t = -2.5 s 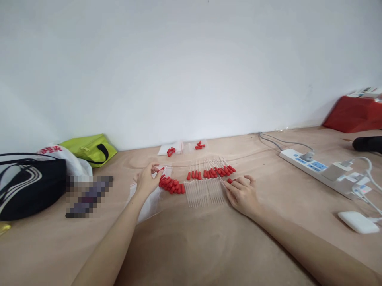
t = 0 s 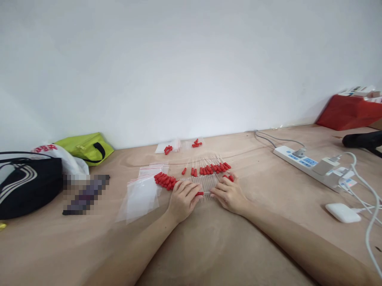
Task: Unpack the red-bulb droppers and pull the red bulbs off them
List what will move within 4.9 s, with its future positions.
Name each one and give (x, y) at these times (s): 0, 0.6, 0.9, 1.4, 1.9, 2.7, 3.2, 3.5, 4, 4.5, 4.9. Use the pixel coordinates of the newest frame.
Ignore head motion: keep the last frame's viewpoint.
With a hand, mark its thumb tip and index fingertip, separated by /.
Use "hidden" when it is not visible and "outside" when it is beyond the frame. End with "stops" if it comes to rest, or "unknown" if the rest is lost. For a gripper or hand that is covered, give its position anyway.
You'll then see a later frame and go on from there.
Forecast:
red-bulb glass dropper: (204, 193) (205, 198) (205, 199) (192, 193) (164, 165) (176, 172) hidden hidden hidden hidden hidden
red-bulb glass dropper: (185, 169) (185, 169) (185, 169) (185, 169) (185, 169) (185, 169) (185, 160) (191, 182) (197, 192) (198, 198) (197, 198)
left hand: (201, 194)/(202, 189) (200, 198)/(201, 200) (200, 197)/(200, 200) (188, 193)/(192, 193) (161, 168)/(160, 162) (179, 169)/(175, 172) (182, 165)/(180, 169) (186, 185)/(185, 187) (195, 193)/(193, 195) (196, 197)/(195, 199) (193, 197)/(194, 200)
right hand: (212, 193)/(210, 192) (214, 197)/(215, 198) (215, 197)/(216, 198) (227, 185)/(225, 187) (227, 180)/(222, 180) (224, 183)/(222, 179) (231, 176)/(228, 175) (224, 183)/(224, 169) (209, 194)/(205, 189) (210, 196)/(209, 196) (212, 197)/(210, 198)

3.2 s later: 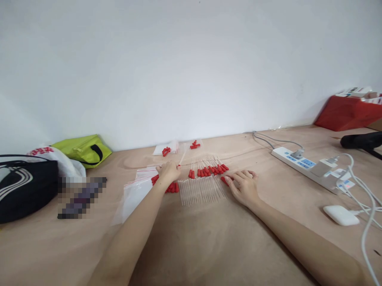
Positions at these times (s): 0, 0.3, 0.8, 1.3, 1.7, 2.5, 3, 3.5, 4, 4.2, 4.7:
red-bulb glass dropper: (180, 164) (184, 187) (193, 196) (194, 201) (193, 202) (160, 172) (172, 173) hidden hidden hidden hidden
red-bulb glass dropper: (190, 171) (190, 171) (190, 171) (190, 171) (190, 171) (190, 171) (190, 171) (191, 170) (180, 178) (182, 183) (197, 194)
left hand: (180, 167)/(178, 171) (182, 188)/(181, 189) (192, 196)/(190, 198) (193, 200)/(192, 202) (190, 201)/(191, 203) (161, 175)/(158, 174) (173, 172)/(172, 174) (191, 170)/(187, 176) (177, 182)/(178, 179) (179, 187)/(181, 185) (192, 195)/(194, 195)
right hand: (228, 178)/(225, 178) (222, 186)/(221, 171) (206, 197)/(203, 191) (207, 199)/(206, 199) (209, 200)/(207, 201) (210, 188)/(209, 186) (203, 198)/(207, 185) (221, 180)/(220, 182) (214, 216)/(209, 181) (212, 206)/(210, 178) (206, 196)/(203, 191)

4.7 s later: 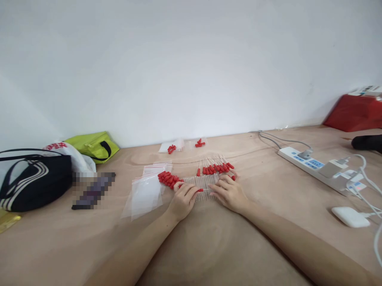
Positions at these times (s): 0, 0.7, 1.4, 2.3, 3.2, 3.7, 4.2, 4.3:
red-bulb glass dropper: (204, 190) (206, 198) (199, 197) (172, 172) hidden hidden hidden hidden
red-bulb glass dropper: (199, 169) (199, 169) (199, 169) (199, 169) (200, 167) (203, 189) (207, 195) (207, 197)
left hand: (198, 192)/(200, 191) (199, 197)/(200, 201) (192, 197)/(194, 200) (174, 175)/(171, 175) (199, 168)/(196, 174) (197, 191)/(196, 191) (203, 196)/(204, 196) (202, 196)/(203, 199)
right hand: (211, 193)/(209, 188) (214, 197)/(213, 198) (220, 194)/(218, 195) (210, 186)/(210, 185) (227, 180)/(226, 180) (217, 191)/(214, 181) (215, 195)/(214, 194) (216, 195)/(215, 196)

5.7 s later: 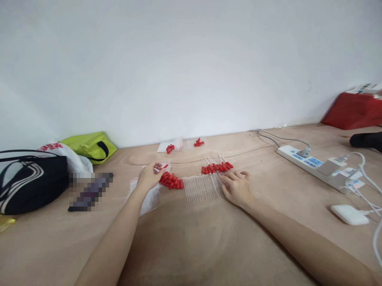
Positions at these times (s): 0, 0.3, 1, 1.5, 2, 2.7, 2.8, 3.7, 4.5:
red-bulb glass dropper: hidden hidden hidden (215, 164) (210, 159) (202, 193) (203, 194) (199, 201) (156, 169)
left hand: (165, 169)/(162, 167) (169, 173)/(165, 173) (206, 167)/(201, 172) (220, 171)/(220, 166) (208, 163)/(211, 162) (194, 196)/(198, 192) (195, 196)/(200, 192) (192, 200)/(194, 204) (158, 168)/(159, 169)
right hand: (224, 182)/(220, 179) (221, 183)/(220, 180) (232, 174)/(231, 177) (231, 175)/(231, 179) (231, 175)/(230, 179) (212, 194)/(208, 189) (211, 194)/(208, 191) (217, 197)/(215, 199) (225, 181)/(220, 177)

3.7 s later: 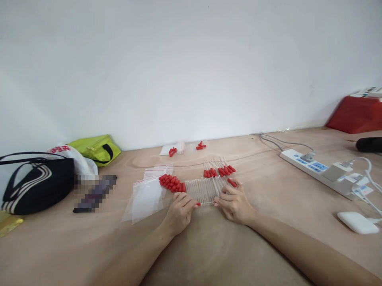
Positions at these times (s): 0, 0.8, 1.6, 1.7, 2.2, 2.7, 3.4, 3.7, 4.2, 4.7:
red-bulb glass dropper: (201, 204) (159, 172) hidden hidden hidden hidden hidden hidden hidden hidden
red-bulb glass dropper: hidden hidden (208, 168) (206, 168) (201, 192) (202, 200) (194, 199) (207, 202) (206, 198) (217, 187)
left hand: (194, 204)/(196, 207) (161, 171)/(162, 172) (213, 170)/(210, 173) (209, 169)/(207, 172) (193, 197)/(192, 195) (201, 202)/(201, 200) (192, 200)/(192, 202) (208, 206)/(206, 205) (204, 202)/(206, 201) (220, 192)/(218, 173)
right hand: (219, 201)/(217, 202) (227, 185)/(223, 180) (215, 193)/(218, 179) (217, 191)/(219, 179) (219, 191)/(217, 177) (214, 201)/(212, 199) (225, 189)/(222, 187) (224, 188)/(221, 187) (211, 198)/(213, 186) (221, 188)/(219, 186)

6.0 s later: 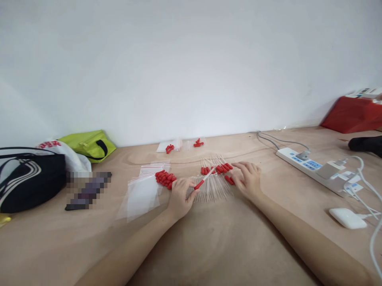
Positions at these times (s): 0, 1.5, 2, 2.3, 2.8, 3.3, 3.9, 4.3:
red-bulb glass dropper: (203, 181) (208, 193) (203, 203) (224, 189) (232, 170) (231, 176) stops
left hand: (197, 189)/(195, 189) (195, 195)/(198, 195) (196, 202)/(197, 206) (182, 196)/(184, 199) (181, 189)/(189, 181) (197, 199)/(196, 189) (190, 199)/(192, 190) (199, 179)/(200, 178)
right hand: (232, 172)/(231, 166) (211, 195)/(211, 193) (208, 203)/(207, 205) (225, 192)/(222, 192) (236, 174)/(237, 174) (230, 177)/(233, 177) (234, 175)/(234, 176) (236, 174)/(236, 177)

